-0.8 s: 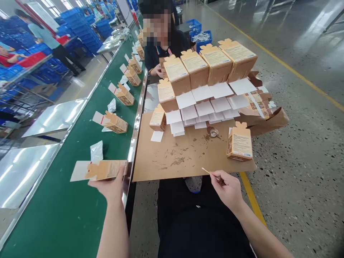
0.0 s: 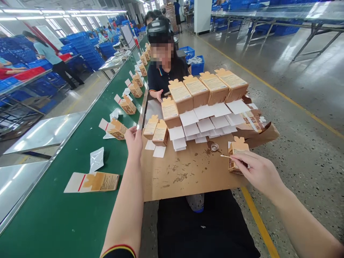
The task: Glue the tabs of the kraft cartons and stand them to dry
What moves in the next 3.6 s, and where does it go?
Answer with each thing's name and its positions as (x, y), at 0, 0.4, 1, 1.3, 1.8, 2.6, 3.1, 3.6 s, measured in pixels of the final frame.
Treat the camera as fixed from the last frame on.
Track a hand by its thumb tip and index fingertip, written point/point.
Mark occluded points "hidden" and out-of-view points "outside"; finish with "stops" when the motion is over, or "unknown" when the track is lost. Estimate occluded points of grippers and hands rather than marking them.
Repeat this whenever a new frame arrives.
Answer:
cotton swab: (226, 157) (218, 146) (205, 164) (184, 188) (200, 184) (203, 186) (211, 182) (214, 185)
kraft carton: (151, 128) (151, 135) (155, 170) (162, 170) (170, 180) (102, 189) (104, 168) (104, 168)
left hand: (140, 130)/(137, 128) (155, 139)/(148, 139) (163, 174)/(157, 165) (172, 173)/(160, 166) (179, 183)/(166, 174) (122, 181)/(101, 185) (117, 181)/(94, 186) (148, 129)/(143, 131)
right hand: (234, 158)/(227, 161) (221, 145)/(221, 151) (209, 165)/(207, 171) (185, 188)/(185, 197) (204, 186)/(201, 192) (208, 187)/(206, 195) (216, 185)/(215, 189) (220, 187)/(218, 192)

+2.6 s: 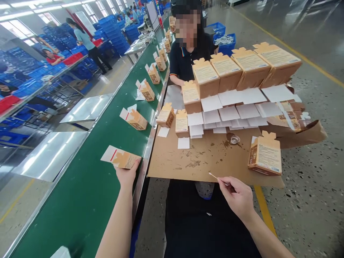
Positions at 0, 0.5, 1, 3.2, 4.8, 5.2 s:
cotton swab: (214, 176) (223, 174) (226, 177) (222, 176) (196, 172) (205, 168)
kraft carton: (125, 159) (158, 75) stops
kraft carton: (166, 115) (166, 115) (166, 116) (122, 154) (150, 95) (150, 95)
kraft carton: hidden hidden hidden (167, 116) (179, 151) (186, 156)
left hand: (140, 158)/(123, 157) (135, 156)/(118, 157) (166, 114)/(161, 115) (137, 153)/(118, 153) (188, 156)/(181, 152) (193, 162)/(181, 153)
right hand: (219, 178)/(217, 185) (229, 178)/(226, 182) (234, 180)/(230, 185) (226, 179)/(225, 185) (198, 172)/(197, 180) (209, 172)/(207, 180)

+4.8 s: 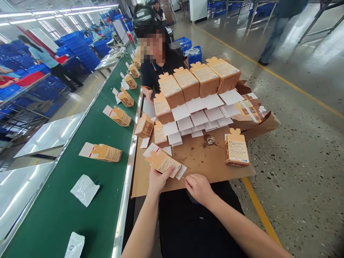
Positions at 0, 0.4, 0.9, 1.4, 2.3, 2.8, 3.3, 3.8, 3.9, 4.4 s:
cotton swab: (184, 178) (192, 173) (200, 181) (197, 180) (214, 159) (213, 139) (182, 180) (196, 173) (199, 175) (205, 175)
kraft carton: (163, 162) (169, 166) (156, 171) (101, 179) (110, 142) stops
kraft carton: (144, 125) (144, 125) (144, 125) (144, 125) (146, 126) (138, 168) (160, 165) (168, 172) (169, 172) (102, 188)
left hand: (173, 165)/(167, 162) (179, 170)/(167, 163) (166, 171)/(148, 168) (120, 175)/(97, 181) (147, 125)/(146, 129) (146, 173)/(144, 166) (170, 171)/(161, 164) (176, 177)/(161, 173) (177, 178)/(161, 173) (124, 182)/(99, 187)
right hand: (187, 179)/(187, 186) (196, 176)/(196, 184) (205, 182)/(206, 191) (201, 182)/(201, 190) (219, 161)/(217, 166) (216, 139)/(218, 145) (186, 181)/(186, 189) (201, 176)/(199, 182) (204, 177)/(202, 185) (209, 177)/(209, 184)

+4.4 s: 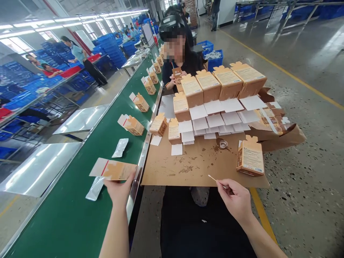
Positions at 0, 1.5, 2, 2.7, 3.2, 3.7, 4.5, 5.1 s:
cotton swab: (213, 178) hidden hidden (241, 182) (244, 179) (246, 180) (227, 144) (192, 178)
kraft carton: (118, 171) (116, 147) (126, 145) (130, 152) (118, 155) (111, 150) (175, 156) (177, 156)
left hand: (135, 170)/(115, 170) (127, 152)/(118, 148) (132, 149)/(119, 145) (140, 157)/(126, 150) (128, 158)/(110, 158) (120, 147)/(106, 152) (177, 166)/(170, 157) (177, 166)/(170, 159)

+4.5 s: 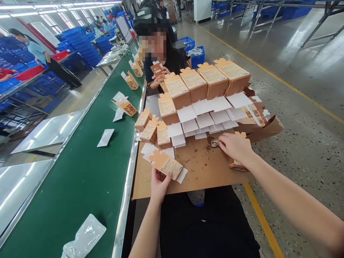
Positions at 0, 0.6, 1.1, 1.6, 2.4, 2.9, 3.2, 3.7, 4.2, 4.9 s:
cotton swab: (217, 141) (187, 180) (198, 181) (200, 184) (208, 179) (219, 179) (223, 167) (215, 141) (189, 183) (198, 185)
kraft carton: (166, 165) (172, 166) (187, 172) (157, 171) (118, 119) stops
kraft carton: (143, 120) (143, 120) (143, 120) (143, 120) (143, 120) (138, 136) (140, 142) (135, 172) (160, 170) (170, 181)
left hand: (170, 171)/(162, 162) (171, 171)/(162, 164) (180, 181)/(168, 171) (158, 173)/(145, 166) (116, 202)/(87, 217) (138, 137)/(134, 136) (142, 146)/(137, 146) (137, 173)/(137, 165) (170, 175)/(159, 167) (177, 183)/(166, 177)
right hand: (218, 141)/(219, 147) (188, 180)/(190, 190) (204, 183)/(202, 190) (207, 185)/(204, 195) (215, 181)/(214, 187) (224, 183)/(223, 186) (229, 169)/(227, 172) (218, 141)/(219, 148) (194, 183)/(194, 190) (203, 187)/(202, 196)

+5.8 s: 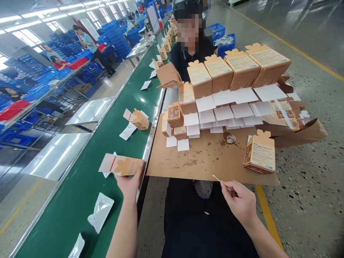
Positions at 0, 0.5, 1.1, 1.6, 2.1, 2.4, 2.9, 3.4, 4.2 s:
cotton swab: (217, 178) (226, 175) (237, 154) (234, 140) (233, 144) (195, 177) (210, 174) (217, 175) (209, 170)
kraft carton: (128, 166) (132, 132) stops
kraft carton: (174, 115) (174, 115) (167, 112) (172, 155) (176, 152) (177, 153) (184, 163) (152, 163) (124, 157)
left hand: (145, 164)/(128, 164) (133, 166)/(114, 168) (169, 122)/(162, 115) (171, 161)/(172, 156) (182, 160)/(177, 153) (184, 164)/(176, 155) (191, 173)/(178, 161) (165, 166)/(155, 161) (137, 166)/(117, 167)
right hand: (222, 182)/(220, 191) (232, 178)/(229, 185) (244, 158)/(239, 163) (237, 141)/(237, 148) (233, 146)/(230, 151) (197, 177)/(197, 186) (216, 177)/(212, 185) (222, 177)/(219, 184) (216, 173)/(214, 181)

